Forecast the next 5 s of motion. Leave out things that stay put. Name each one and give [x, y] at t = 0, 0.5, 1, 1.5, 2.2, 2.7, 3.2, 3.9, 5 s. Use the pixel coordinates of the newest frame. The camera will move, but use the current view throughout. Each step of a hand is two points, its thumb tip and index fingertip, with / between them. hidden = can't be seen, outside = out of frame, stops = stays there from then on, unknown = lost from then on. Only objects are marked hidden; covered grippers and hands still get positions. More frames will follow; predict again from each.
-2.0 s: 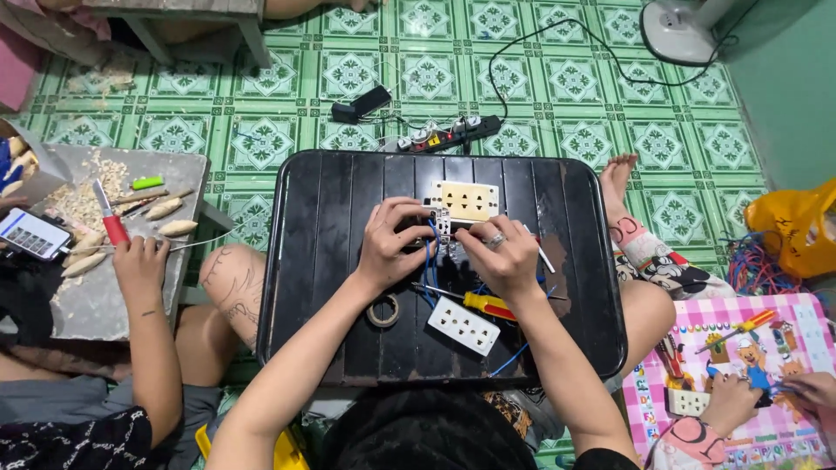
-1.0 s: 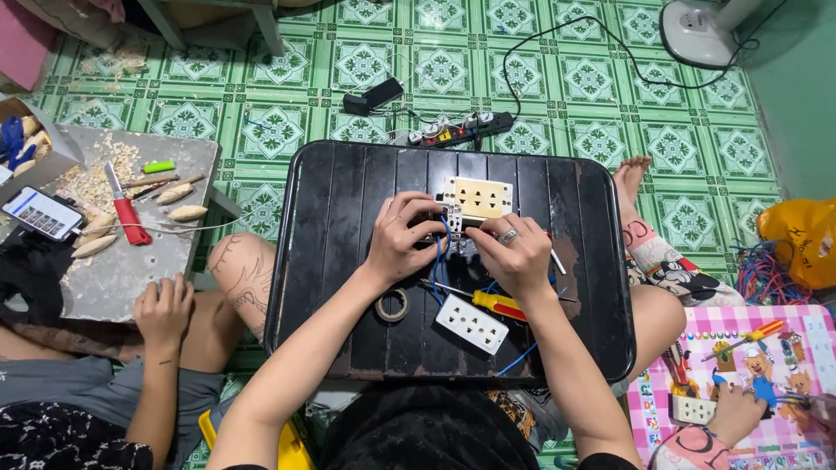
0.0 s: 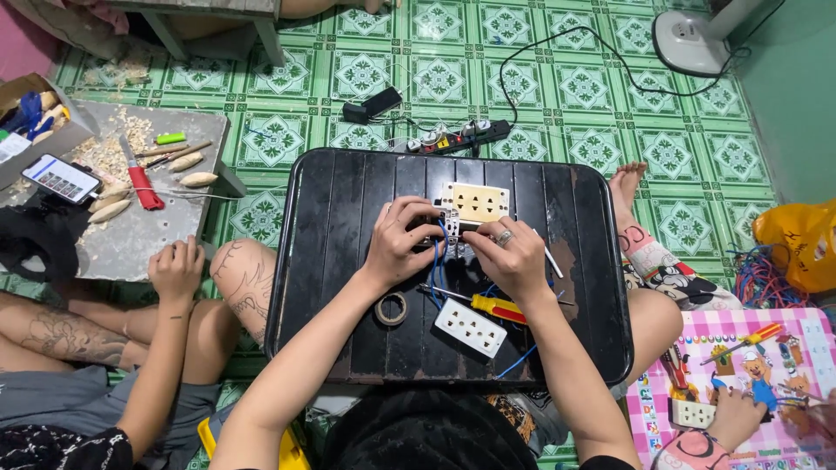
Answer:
clear and red tester screwdriver: hidden hidden hidden hidden hidden [499, 255] [518, 213] [516, 219] [515, 224]
right hand: [471, 234]/[469, 237] [472, 234]/[469, 236] [470, 234]/[466, 235] [467, 238]/[465, 239] [485, 231]/[470, 225] [499, 241]/[497, 216] [482, 224]/[483, 216] [476, 227]/[487, 216] [474, 231]/[493, 216]

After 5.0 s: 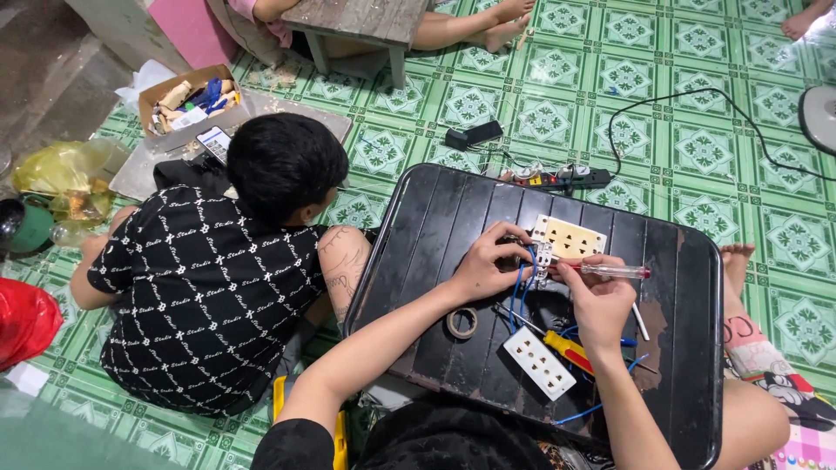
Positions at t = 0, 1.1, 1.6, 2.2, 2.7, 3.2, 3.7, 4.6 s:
right hand: [559, 267]/[582, 257] [554, 267]/[575, 264] [566, 265]/[575, 260] [563, 264]/[588, 250] [603, 256]/[616, 251] [600, 256]/[610, 257] stops

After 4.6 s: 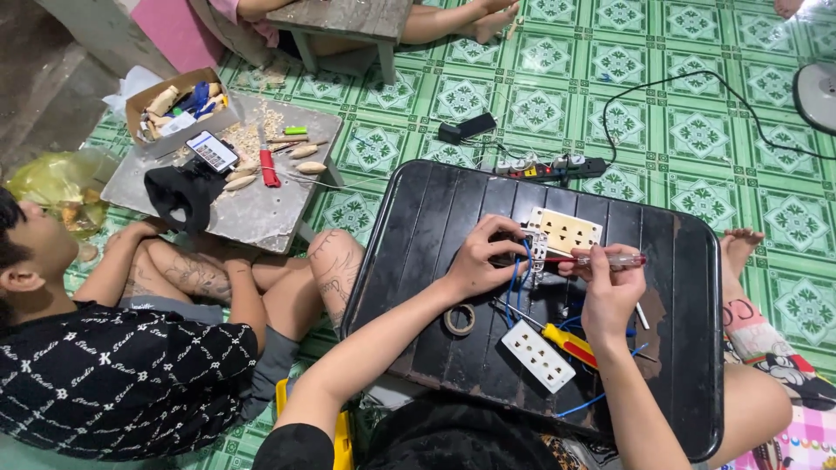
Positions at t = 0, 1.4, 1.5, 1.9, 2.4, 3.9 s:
clear and red tester screwdriver: [600, 261] [599, 262] [598, 261] [597, 260] [593, 262] [554, 268]
right hand: [596, 244]/[604, 247] [593, 248]/[632, 236] [590, 253]/[631, 237] [590, 255]/[629, 237] [583, 258]/[622, 237] [529, 267]/[535, 278]

